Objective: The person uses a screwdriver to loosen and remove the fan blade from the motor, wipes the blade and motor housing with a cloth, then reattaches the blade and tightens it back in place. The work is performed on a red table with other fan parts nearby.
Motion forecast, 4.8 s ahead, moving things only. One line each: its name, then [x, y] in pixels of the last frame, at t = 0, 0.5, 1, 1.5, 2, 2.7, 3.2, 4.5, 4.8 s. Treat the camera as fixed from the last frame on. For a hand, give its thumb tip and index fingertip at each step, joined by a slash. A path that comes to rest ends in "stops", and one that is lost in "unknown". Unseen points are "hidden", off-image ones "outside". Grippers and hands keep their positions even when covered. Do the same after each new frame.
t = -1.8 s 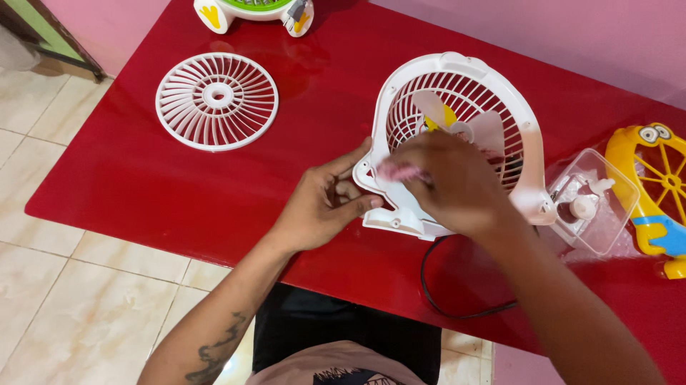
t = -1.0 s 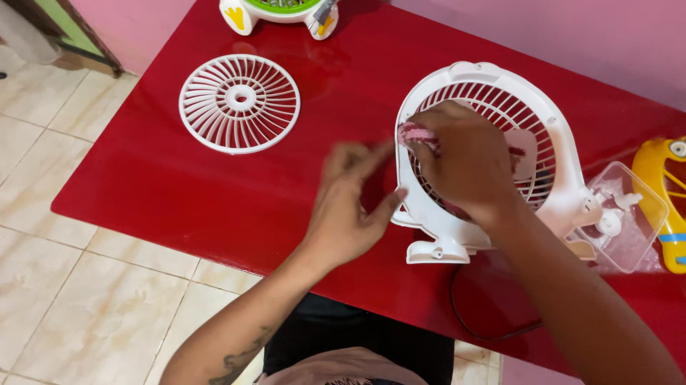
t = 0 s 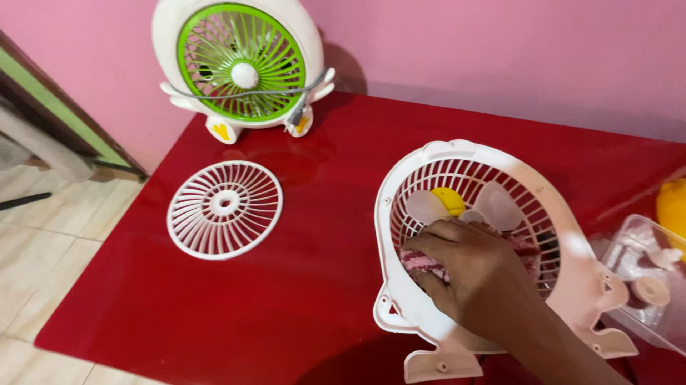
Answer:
white fan body with yellow motor and translucent blade: [477, 246] [464, 235] [465, 235] [439, 224] [436, 234] [445, 235] [453, 235] [453, 229] [453, 230]
pink striped cloth: [424, 262] [417, 248] [521, 142] [612, 126] [553, 208] stops
left hand: [442, 191]/[447, 167] [448, 212]/[455, 191] [392, 180]/[390, 164] [365, 176]/[376, 125] [396, 264]/[410, 199] [388, 201]/[417, 174] [417, 207]/[438, 185] [408, 221]/[436, 139] [401, 227]/[436, 149]
right hand: [418, 278]/[411, 250] [404, 252]/[405, 227] [491, 146]/[508, 137] [607, 121]/[620, 107] [474, 267]/[497, 218] [481, 263]/[444, 205] [446, 242]/[445, 205] [466, 236]/[460, 202] [469, 240]/[460, 204]

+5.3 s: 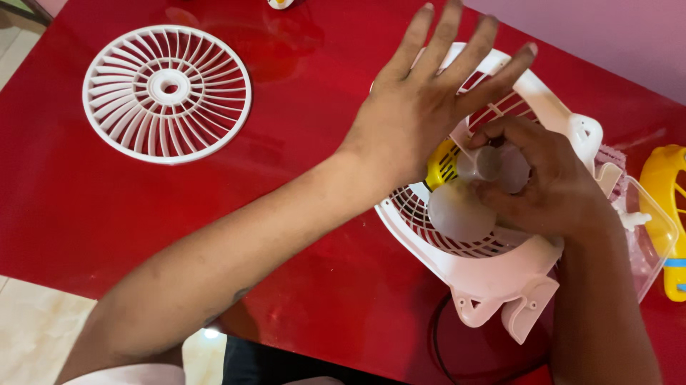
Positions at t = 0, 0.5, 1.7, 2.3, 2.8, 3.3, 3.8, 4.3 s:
left hand: [439, 100]/[540, 39] [406, 139]/[404, 128] [416, 193]/[381, 175] [396, 198]/[375, 188] [395, 198]/[383, 171] [396, 194]/[407, 164] [391, 172]/[389, 152] [426, 196]/[419, 141]
right hand: [485, 191]/[482, 140] [486, 186]/[483, 139] [485, 189]/[479, 142] [485, 191]/[478, 144] [473, 193]/[469, 143] [462, 178]/[467, 137] [494, 205]/[487, 125] [457, 220]/[469, 142]

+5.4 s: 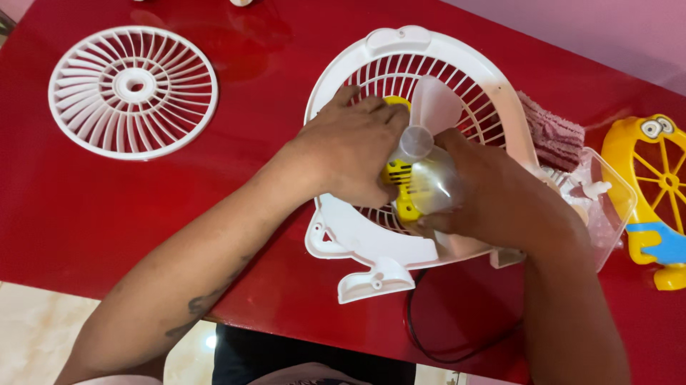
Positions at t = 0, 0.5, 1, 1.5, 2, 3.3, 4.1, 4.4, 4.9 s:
white fan body with yellow motor and translucent blade: [418, 155] [422, 156] [420, 160] [419, 153] [421, 159] [397, 162] [398, 168] [394, 169] [389, 174]
red and black screwdriver: hidden hidden hidden hidden hidden hidden hidden [538, 96] [516, 119]
left hand: [376, 195]/[394, 123] [387, 202]/[400, 124] [395, 199]/[400, 128] [405, 190]/[400, 113] [398, 206]/[408, 131] [370, 191]/[443, 141] [360, 190]/[436, 116] [361, 188]/[415, 107] [370, 199]/[430, 101]
right hand: [426, 227]/[438, 146] [425, 223]/[440, 141] [442, 192]/[446, 154] [418, 210]/[443, 148] [426, 205]/[447, 161] [529, 125]/[528, 106] [450, 138]/[456, 118] [530, 102]/[530, 107] [477, 143]/[507, 104]

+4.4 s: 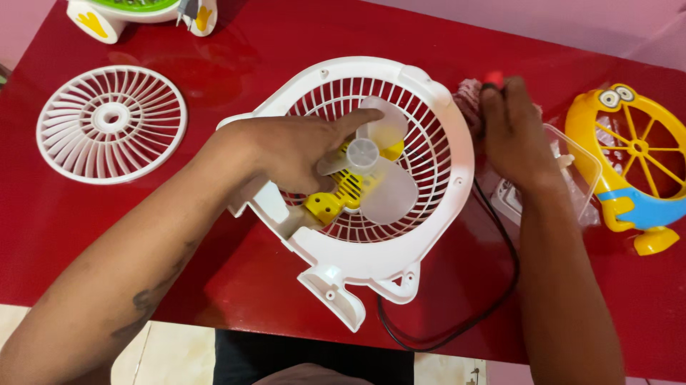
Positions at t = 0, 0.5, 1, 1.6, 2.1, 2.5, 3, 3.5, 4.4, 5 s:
white fan body with yellow motor and translucent blade: [356, 171] [352, 177] [356, 186] [379, 176] [378, 186] [374, 182] [369, 179] [385, 167] [378, 166] [378, 163]
red and black screwdriver: [492, 88] [467, 112] [423, 117] [408, 90] [447, 87] [544, 147] [446, 145] [454, 141] [447, 152] [438, 149]
left hand: [326, 193]/[370, 111] [335, 202]/[383, 104] [348, 217]/[405, 127] [388, 213]/[429, 156] [326, 220]/[405, 176] [340, 216]/[401, 174] [330, 220]/[403, 165] [354, 205]/[413, 154] [369, 205]/[395, 166] [381, 208]/[395, 168]
right hand: [484, 94]/[487, 99] [435, 139]/[459, 98] [400, 164]/[449, 109] [414, 115]/[419, 82] [429, 90]/[441, 65] [548, 134]/[540, 115] [433, 172]/[446, 129] [419, 166]/[437, 97] [436, 171]/[478, 146] [450, 145]/[512, 133]

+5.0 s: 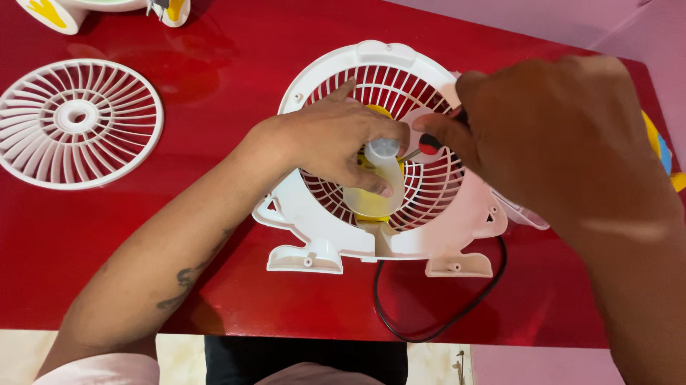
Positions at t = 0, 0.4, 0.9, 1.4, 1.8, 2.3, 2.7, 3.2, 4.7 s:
red and black screwdriver: [437, 137] [437, 130] [440, 134] [439, 138] [446, 121] [443, 130] [459, 123] [451, 123] [434, 118]
left hand: [383, 196]/[394, 158] [378, 194]/[396, 157] [360, 198]/[393, 156] [336, 179]/[408, 143] [350, 186]/[405, 144] [348, 188]/[410, 142] [343, 189]/[405, 146] [349, 193]/[409, 144] [350, 196]/[404, 148]
right hand: [449, 132]/[505, 120] [450, 142]/[458, 126] [442, 154]/[430, 122] [457, 161]/[429, 128] [440, 135]/[440, 100] [446, 122]/[493, 123] [462, 150]/[456, 111] [453, 150]/[445, 107] [433, 135]/[438, 106]

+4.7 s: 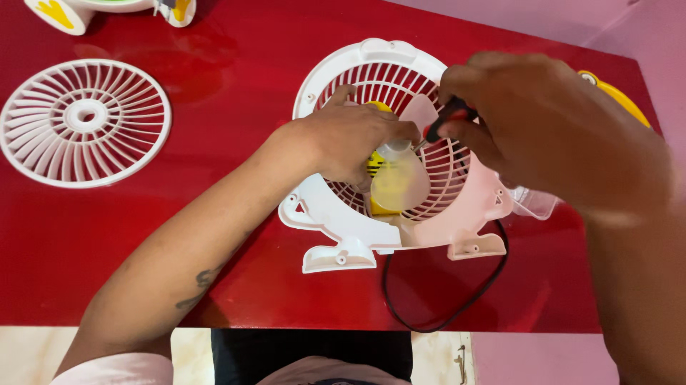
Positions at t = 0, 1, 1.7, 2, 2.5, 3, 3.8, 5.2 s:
red and black screwdriver: [447, 118] [454, 125] [454, 121] [467, 120] [455, 129] [465, 115] [454, 102] [470, 122]
left hand: [359, 195]/[412, 147] [360, 192]/[414, 146] [361, 193]/[413, 144] [361, 192]/[413, 145] [360, 193]/[411, 146] [362, 193]/[411, 143] [364, 194]/[424, 136] [359, 193]/[417, 146]
right hand: [446, 134]/[450, 106] [465, 152]/[440, 106] [456, 145]/[438, 103] [441, 137]/[468, 103] [457, 154]/[445, 118] [421, 131]/[461, 96] [423, 122]/[450, 101] [458, 139]/[472, 113]

